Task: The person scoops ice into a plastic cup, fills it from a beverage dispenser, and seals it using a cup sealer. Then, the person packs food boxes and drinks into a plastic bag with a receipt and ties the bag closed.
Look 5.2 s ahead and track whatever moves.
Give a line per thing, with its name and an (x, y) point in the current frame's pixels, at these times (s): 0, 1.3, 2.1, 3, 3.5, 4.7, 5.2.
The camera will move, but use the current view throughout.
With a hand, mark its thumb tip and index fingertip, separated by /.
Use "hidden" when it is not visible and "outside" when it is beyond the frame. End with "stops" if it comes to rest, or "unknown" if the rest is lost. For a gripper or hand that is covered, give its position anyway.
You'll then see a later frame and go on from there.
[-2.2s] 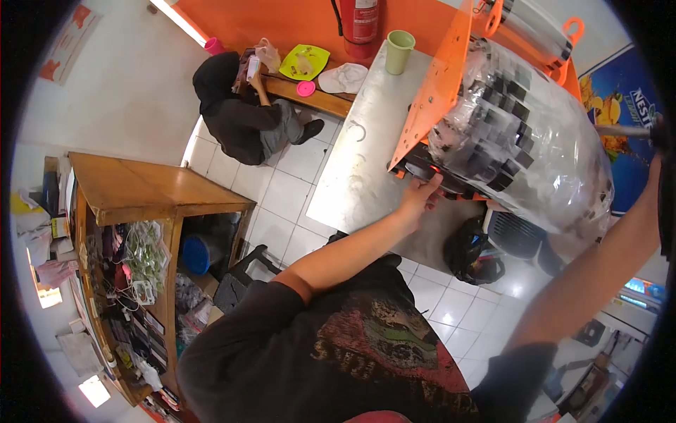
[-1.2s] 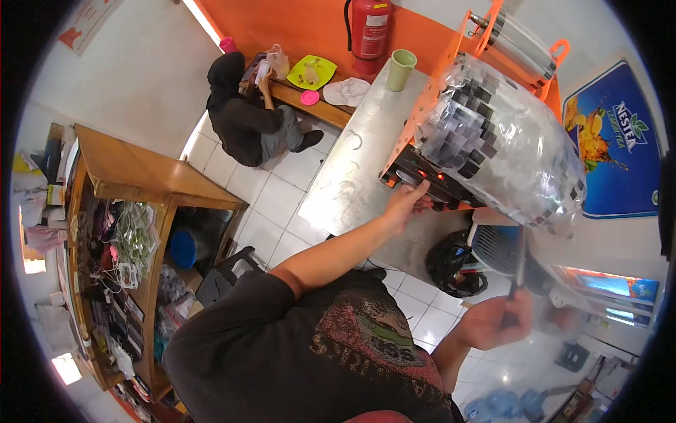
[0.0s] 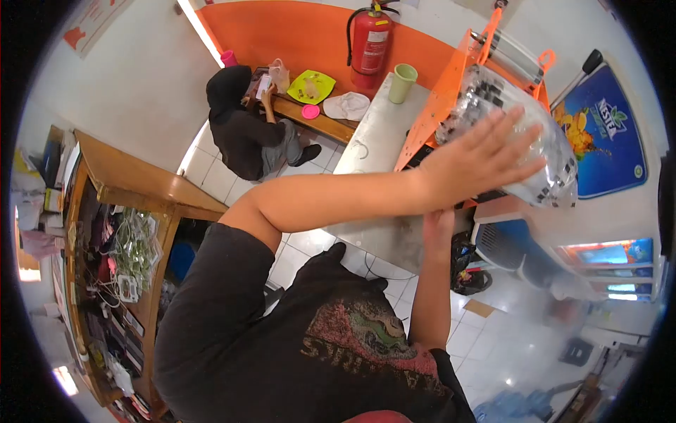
sealed plastic cup of tea: hidden (424, 206) (407, 266) (216, 400) (165, 409) (128, 379) (128, 379)
metal sliding cup sealer tray: hidden (410, 215) (384, 249) hidden hidden hidden hidden
left hand: (499, 167)/(537, 155) (397, 184)/(418, 202) (307, 224)/(317, 223) outside outside (121, 383)/(121, 381) (119, 379)/(119, 378)
right hand: (441, 197)/(444, 188) (413, 220)/(430, 206) (401, 280)/(416, 254) (220, 411)/(207, 403) (170, 416)/(159, 410) (133, 391)/(130, 386) (145, 402)/(143, 399)

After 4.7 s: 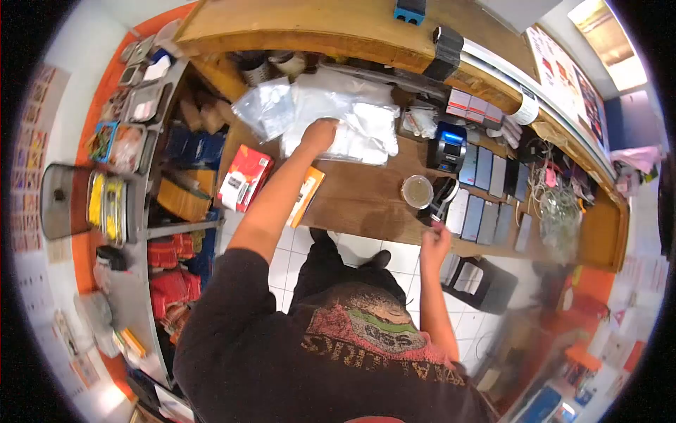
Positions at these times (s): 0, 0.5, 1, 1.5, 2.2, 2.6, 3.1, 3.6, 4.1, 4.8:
clear plastic bag: (330, 122) (341, 122) (324, 127) (333, 139) (442, 216) (477, 266) (467, 250) (480, 267) (483, 302) (452, 284)
left hand: (336, 127)/(337, 122) (335, 115)/(336, 113) (335, 124)/(339, 124) (345, 108)/(351, 98) (384, 201)/(397, 180) (414, 254)/(422, 253) (455, 267)/(453, 269) (477, 298)/(494, 284) (492, 289)/(494, 285) (432, 279)/(426, 284)
right hand: (425, 231)/(435, 223) (398, 259)/(404, 253) (337, 124)/(333, 128) (341, 154)/(345, 149) (458, 263)/(461, 232) (520, 285)/(527, 258) (493, 278)/(493, 267) (480, 288)/(482, 275) (498, 283)/(497, 280) (468, 286)/(471, 291)

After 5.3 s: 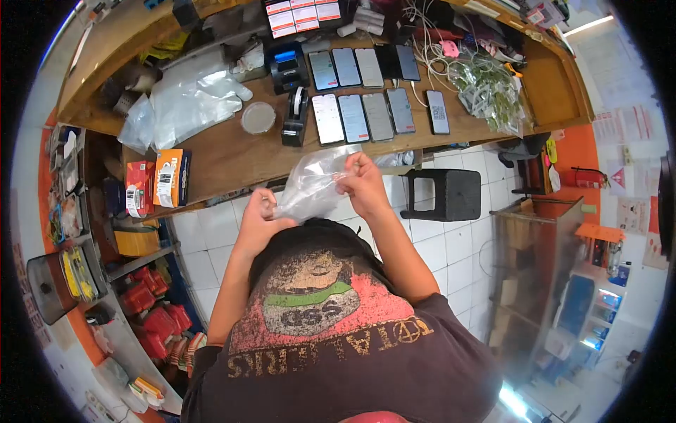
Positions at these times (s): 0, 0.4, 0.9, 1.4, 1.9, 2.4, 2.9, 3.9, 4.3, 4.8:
clear plastic bag: (314, 184) (284, 187) (294, 171) (286, 160) (266, 180) (169, 174) (179, 243) (180, 178) (185, 163) (165, 173)
orange and navy food box: (172, 178) (172, 178) (172, 178) (172, 178) (172, 178) (172, 178) (172, 178) (136, 126) (146, 181) (168, 174)
left hand: (275, 208)/(267, 205) (240, 180)/(230, 181) (277, 210)/(279, 200) (247, 177)/(232, 167) (217, 180)/(214, 172) (127, 225)/(127, 225) (157, 274)/(157, 269) (159, 185)/(164, 192) (152, 180)/(162, 174) (150, 204)/(147, 201)
right hand: (336, 179)/(349, 167) (328, 201)/(333, 193) (333, 174)/(333, 166) (354, 151)/(355, 147) (313, 144)/(314, 131) (256, 135)/(260, 129) (207, 202)/(203, 193) (144, 136)/(144, 103) (165, 187)/(155, 164) (189, 189)/(178, 168)

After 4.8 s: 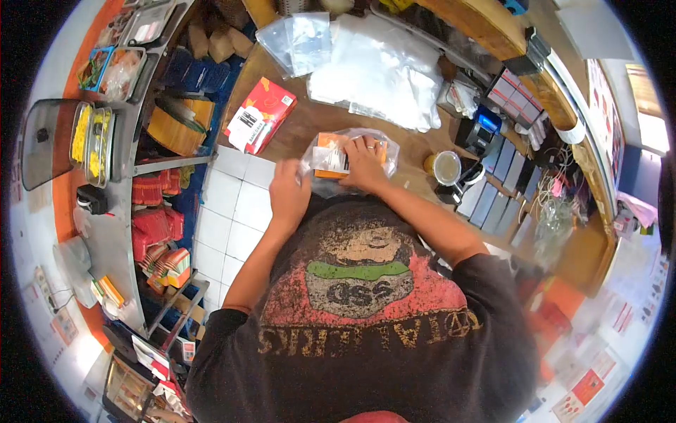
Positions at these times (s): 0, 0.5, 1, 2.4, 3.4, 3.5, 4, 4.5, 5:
clear plastic bag: (349, 159) (361, 173) (363, 169) (376, 165) hidden hidden hidden (403, 168) (415, 143)
orange and navy food box: (343, 155) (356, 163) (345, 163) (410, 146) stops
left hand: (302, 175)/(300, 168) (301, 176)/(293, 181) (311, 179)/(320, 166) (330, 158)/(323, 149) unknown
right hand: (344, 179)/(347, 148) (406, 211)/(397, 199) (357, 177)/(347, 147) (432, 38)/(431, 38) unknown

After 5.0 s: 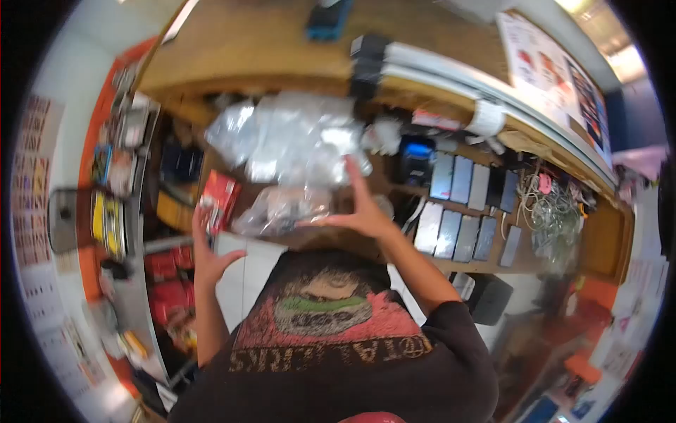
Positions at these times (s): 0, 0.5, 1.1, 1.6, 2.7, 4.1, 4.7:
clear plastic bag: (283, 211) (280, 200) (297, 205) (290, 208) (293, 209) (294, 211) (299, 225)
thin white cable tie: hidden hidden hidden hidden hidden (568, 103) (321, 186)
left hand: (242, 248)/(207, 206) (292, 217)/(285, 200) (301, 211)/(304, 203) (301, 215)/(301, 210) (305, 218)/(308, 210) (309, 220)/(305, 217) (297, 232)/(293, 217)
right hand: (326, 222)/(346, 165) (290, 217)/(294, 190) (331, 213)/(330, 198) (391, 120)/(394, 119) (399, 130)/(398, 127) (563, 107)/(552, 96) (330, 180)/(325, 174)

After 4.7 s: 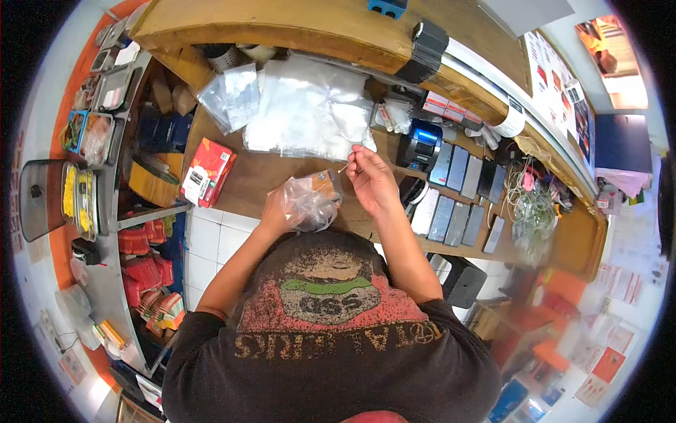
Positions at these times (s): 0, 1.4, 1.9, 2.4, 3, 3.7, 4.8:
clear plastic bag: (312, 201) (305, 184) (301, 183) (300, 181) (300, 180) (298, 179) (317, 185)
thin white cable tie: (350, 161) (306, 191) (310, 190) (311, 188) (312, 189) (311, 189) hidden
left hand: (308, 208)/(303, 192) (296, 213)/(303, 209) (302, 199)/(304, 195) (303, 202)/(304, 197) (306, 200)/(304, 196) (305, 199)/(304, 197) (319, 224)/(314, 198)
right hand: (361, 155)/(355, 149) (306, 190)/(303, 185) (318, 192)/(315, 177) (315, 192)/(313, 182) (318, 192)/(319, 181) (317, 193)/(318, 182) (354, 178)/(359, 162)

